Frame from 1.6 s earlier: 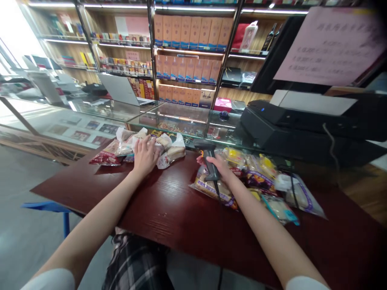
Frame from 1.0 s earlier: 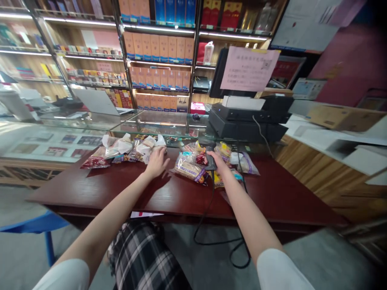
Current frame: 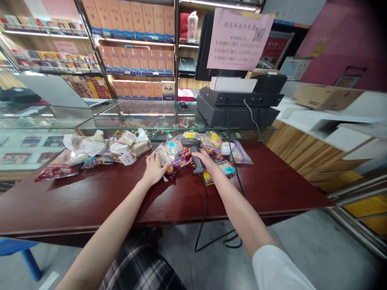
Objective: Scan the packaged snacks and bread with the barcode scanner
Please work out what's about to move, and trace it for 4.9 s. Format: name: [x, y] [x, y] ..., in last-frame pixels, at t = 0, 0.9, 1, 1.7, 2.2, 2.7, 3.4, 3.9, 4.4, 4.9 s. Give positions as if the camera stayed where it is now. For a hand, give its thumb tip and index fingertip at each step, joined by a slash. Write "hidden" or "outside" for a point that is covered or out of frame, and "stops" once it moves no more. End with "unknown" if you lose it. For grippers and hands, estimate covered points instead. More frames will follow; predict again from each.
gray barcode scanner: [196, 153] [196, 151] [196, 154] [193, 156] [208, 157] [198, 150] [194, 155] stops
purple-trimmed bread bag: [167, 162] [145, 149] [140, 146] [142, 148] [114, 143] [111, 147] [115, 172] stops
small yellow snack packet: [208, 178] [208, 178] [208, 178] [208, 178] [208, 178] [208, 178] [208, 178] [173, 167] [158, 152] [162, 152]
left hand: [171, 164]/[160, 153] [133, 147]/[147, 142] [128, 147]/[144, 141] [130, 146]/[146, 141] [135, 150]/[127, 138] [135, 148]/[126, 145] [173, 169]/[172, 170] [162, 168]/[169, 158] [152, 151]/[161, 159] [156, 151]/[163, 160]
right hand: [192, 154]/[191, 153] [194, 152]/[189, 154] [194, 150]/[188, 155] [190, 152]/[187, 155] [202, 152]/[201, 155] [196, 147]/[193, 151] [191, 151]/[189, 153] [189, 150]/[189, 153] [189, 150]/[189, 155] [189, 151]/[186, 155]

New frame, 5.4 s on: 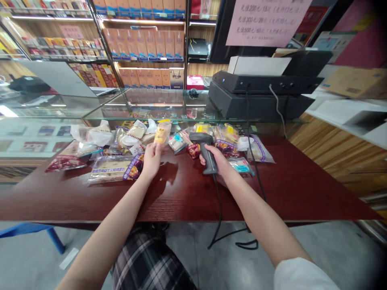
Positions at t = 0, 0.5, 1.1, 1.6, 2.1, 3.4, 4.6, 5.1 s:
small yellow snack packet: [162, 133] [144, 139] [124, 145] stops
small teal snack packet: [177, 142] [177, 142] [177, 142] [177, 142] [175, 151] [172, 148] [168, 144] [168, 143]
right hand: [204, 144]/[200, 150] [201, 147]/[202, 151] [201, 146]/[200, 149] [202, 144]/[200, 149] [202, 144]/[200, 148] [205, 147]/[202, 153] [204, 149]/[198, 157] [206, 147]/[203, 153]

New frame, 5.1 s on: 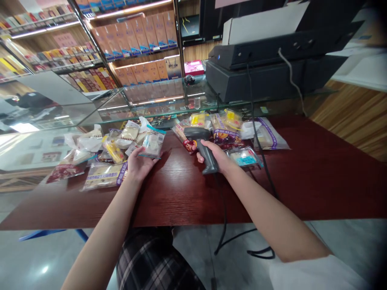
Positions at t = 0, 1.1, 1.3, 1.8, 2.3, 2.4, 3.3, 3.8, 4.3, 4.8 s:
gray barcode scanner: [204, 147] [204, 144] [205, 143] [204, 145] [200, 150] [199, 150] [203, 146] [202, 149] [202, 148] [212, 134]
small teal snack packet: [153, 142] [121, 139] [121, 139] [158, 154] [158, 152] [158, 152] [158, 152] [158, 152] [158, 152] hidden
red-trimmed bread bag: [184, 137] [184, 137] [184, 137] [182, 141] [177, 147] [177, 147] [150, 135] [149, 135] [149, 137] [158, 139]
left hand: [145, 148]/[149, 141] [139, 149]/[135, 139] [138, 148]/[130, 139] [158, 153]/[160, 148] [175, 161]/[171, 146] [173, 159]/[171, 147] [140, 143]/[143, 143] [140, 144]/[143, 144] [140, 143]/[144, 151] [142, 150]/[146, 138]
right hand: [200, 140]/[197, 147] [202, 138]/[200, 141] [203, 137]/[201, 139] [202, 137]/[199, 143] [195, 141]/[193, 152] [197, 140]/[193, 149] [201, 139]/[195, 142] [197, 140]/[196, 146] [197, 139]/[194, 144] [213, 128]/[207, 132]

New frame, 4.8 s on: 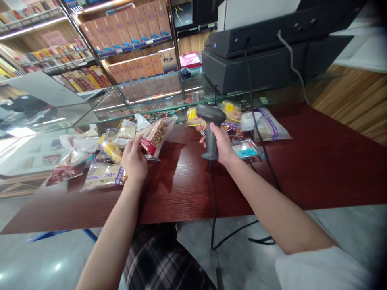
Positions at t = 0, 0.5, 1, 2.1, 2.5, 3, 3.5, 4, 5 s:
gray barcode scanner: [210, 127] [211, 130] [210, 132] [207, 134] [217, 128] [217, 126] [222, 121] [208, 135] [192, 143]
red-trimmed bread bag: [155, 136] [161, 137] [166, 141] [146, 139] [140, 142] [137, 146] [114, 171] stops
purple-trimmed bread bag: [230, 129] [230, 129] [230, 129] [208, 122] [197, 130] [195, 134] [200, 131] [158, 148] [134, 139]
left hand: [140, 147]/[143, 135] [149, 148]/[152, 139] [152, 151]/[158, 137] [150, 148]/[147, 140] [139, 147]/[138, 137] [180, 146]/[174, 137] [205, 147]/[196, 134] [161, 138]/[167, 142] [135, 135]/[151, 133]
right hand: [211, 121]/[205, 125] [206, 126]/[207, 125] [203, 129]/[207, 129] [203, 129]/[204, 132] [211, 125]/[214, 124] [217, 120]/[215, 124] [222, 116]/[221, 121] [208, 124]/[200, 130] [189, 139]/[189, 139]

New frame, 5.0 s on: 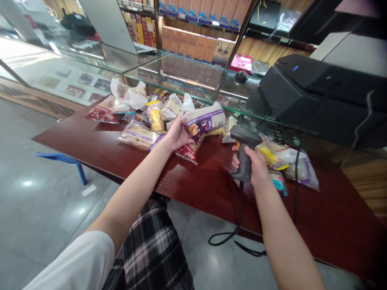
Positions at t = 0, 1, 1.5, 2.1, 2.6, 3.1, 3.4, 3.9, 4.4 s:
gray barcode scanner: [244, 151] [246, 149] [250, 150] [250, 148] [252, 148] [249, 147] [248, 148] [244, 148] [248, 149]
purple-trimmed bread bag: [204, 122] [185, 89] [182, 110] [181, 116] stops
small yellow snack packet: [218, 130] [218, 130] [218, 130] [218, 130] [216, 128] [217, 109] [218, 111] [224, 116] [226, 110]
left hand: [187, 115]/[202, 120] [178, 105]/[178, 97] [198, 131]/[202, 114] [197, 137]/[196, 127] [213, 135]/[212, 124] [212, 107]/[217, 111] [208, 101]/[219, 108] [216, 112]/[224, 115] [220, 115]/[218, 106]
right hand: [245, 147]/[240, 145] [247, 145]/[240, 147] [251, 144]/[242, 146] [250, 142]/[246, 144] [253, 141]/[249, 143] [252, 142]/[247, 144] [255, 144]/[241, 145] [249, 144]/[239, 146] [255, 143]/[242, 147]

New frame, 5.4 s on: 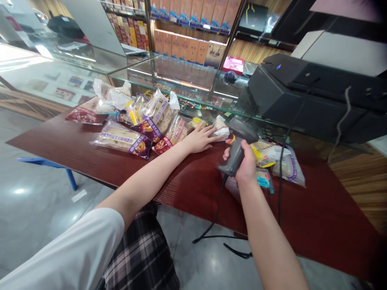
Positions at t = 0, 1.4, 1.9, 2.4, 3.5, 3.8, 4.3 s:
white snack packet: [220, 129] [215, 140] [212, 126] [205, 113] [215, 123] stops
left hand: [212, 146]/[223, 135] [208, 150]/[221, 137] [213, 126]/[212, 120] [194, 104]/[203, 108] [211, 130]/[213, 110] stops
right hand: [244, 138]/[232, 142] [244, 139]/[237, 140] [244, 139]/[237, 141] [242, 140]/[232, 143] [238, 138]/[231, 144] [236, 138]/[231, 145] [235, 139]/[230, 145]

